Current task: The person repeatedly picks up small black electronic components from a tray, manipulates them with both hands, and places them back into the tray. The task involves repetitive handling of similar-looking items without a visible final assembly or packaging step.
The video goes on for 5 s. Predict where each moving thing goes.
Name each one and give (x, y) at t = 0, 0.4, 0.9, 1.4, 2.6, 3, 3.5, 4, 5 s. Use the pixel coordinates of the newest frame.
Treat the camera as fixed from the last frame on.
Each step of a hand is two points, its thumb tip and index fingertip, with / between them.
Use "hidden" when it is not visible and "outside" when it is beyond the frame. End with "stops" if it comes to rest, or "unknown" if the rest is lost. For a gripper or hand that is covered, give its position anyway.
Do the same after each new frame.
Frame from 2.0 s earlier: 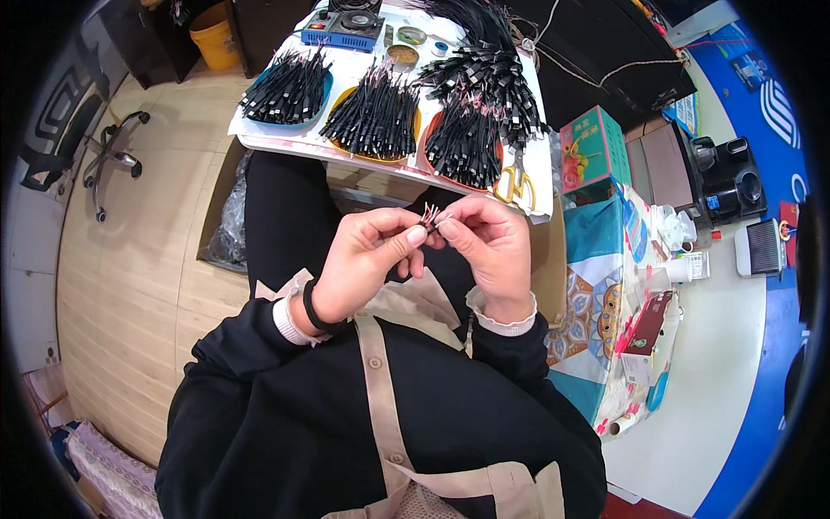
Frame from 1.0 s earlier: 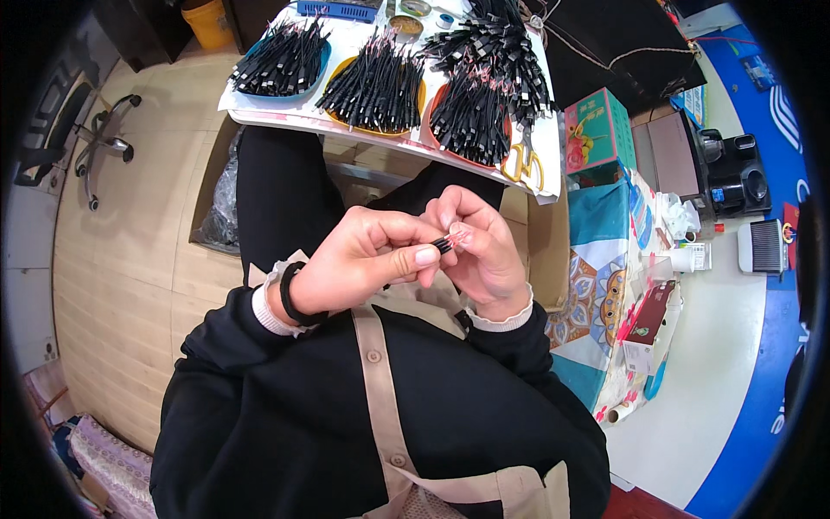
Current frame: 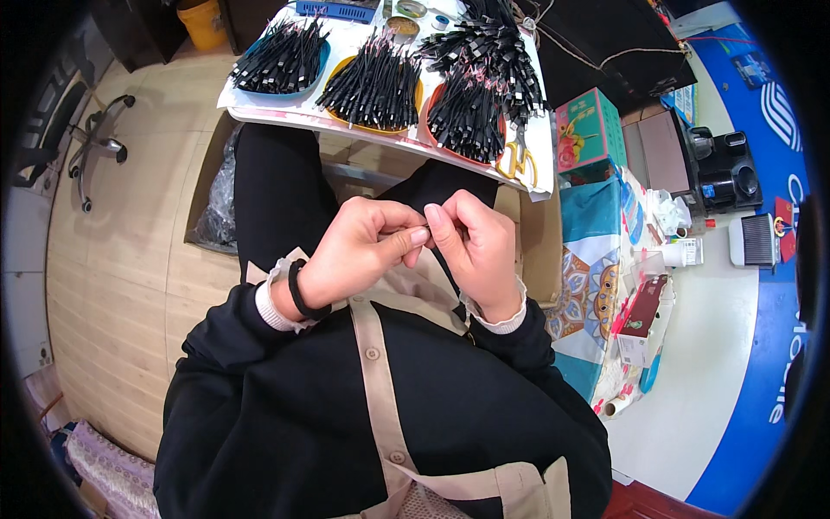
bunch of black cables with stripped ends: (429, 237) (415, 224) (423, 249) (428, 233) (415, 248) (401, 243) (414, 258) (407, 250) (410, 191)
left hand: (424, 235)/(428, 245) (412, 229)/(418, 242) (418, 255)/(423, 267) (408, 246)/(420, 227) (402, 250)/(412, 247) (391, 241)/(405, 243) (398, 258)/(405, 253) (402, 252)/(411, 246) (403, 191)/(418, 190)
right hand: (436, 210)/(447, 229) (508, 176)/(496, 196) (440, 256)/(446, 237) (445, 231)/(443, 235) (445, 237)/(454, 228) (424, 255)/(428, 228) (429, 255)/(422, 253) (424, 256)/(429, 245) (423, 201)/(430, 181)

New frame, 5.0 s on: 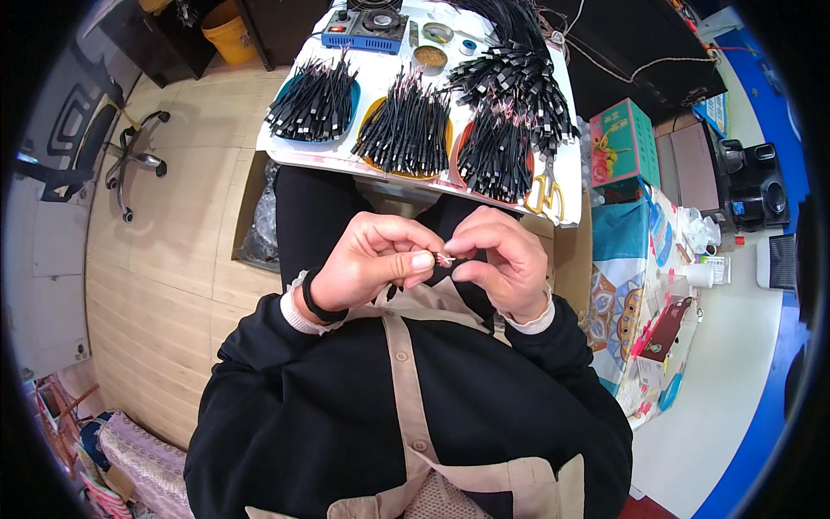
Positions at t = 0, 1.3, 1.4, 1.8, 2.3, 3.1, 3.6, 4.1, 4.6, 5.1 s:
bunch of black cables with stripped ends: (436, 258) (423, 59) (424, 60) (432, 50) (368, 16) (360, 24) (380, 18) (610, 245) (573, 239) hidden
left hand: (430, 258)/(443, 254) (426, 58)/(425, 57) (427, 60)/(425, 58) (434, 52)/(432, 51) (370, 18)/(370, 15) (358, 23)/(356, 21) (370, 24)/(367, 20) (580, 171)/(583, 125) (703, 295)/(697, 345) (662, 229)/(684, 254)
right hand: (447, 267)/(453, 251) (458, 207)/(451, 204) (458, 206)/(452, 203) (461, 204)/(455, 202) (457, 209)/(449, 208) (456, 204)/(447, 203) (456, 199)/(445, 193) (580, 265)/(561, 259) (578, 232)/(568, 234) (537, 230)/(537, 227)

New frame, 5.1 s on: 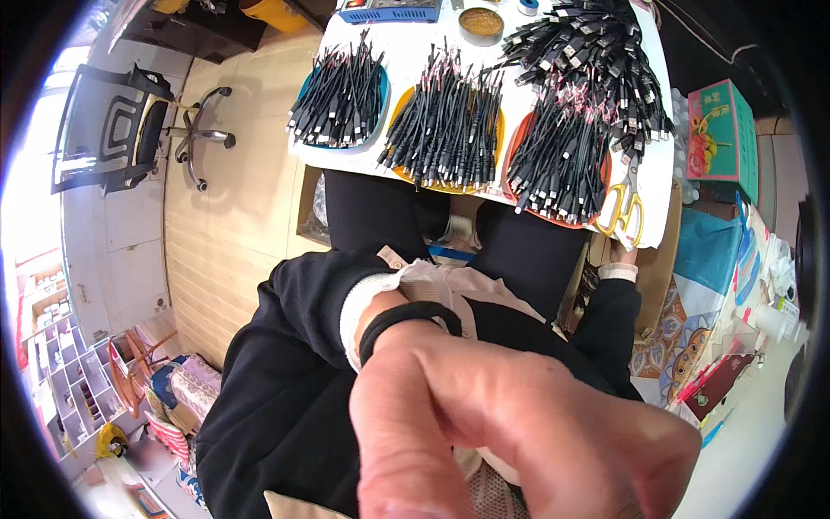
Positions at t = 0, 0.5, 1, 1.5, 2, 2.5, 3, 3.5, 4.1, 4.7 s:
short black cable with silver plug: hidden hidden (341, 61) (266, 40) (376, 156) (384, 184) (392, 183) (393, 182) (394, 181) (421, 209)
short black cable with round plug: hidden hidden hidden hidden (487, 137) (486, 136) (486, 139) (484, 138) (491, 139) (437, 220)
left hand: outside (317, 436)/(351, 432) (341, 58)/(332, 57) (272, 43)/(269, 43) (381, 151)/(401, 152) (387, 146)/(402, 145) (396, 143)/(409, 144) unknown
right hand: (620, 223)/(621, 218) (679, 261)/(680, 253) (668, 221)/(667, 206) (534, 145)/(535, 141) (489, 114)/(502, 120) (480, 117)/(497, 127) (480, 119)/(498, 125) (474, 119)/(497, 128) (479, 115)/(490, 127) (443, 253)/(462, 246)

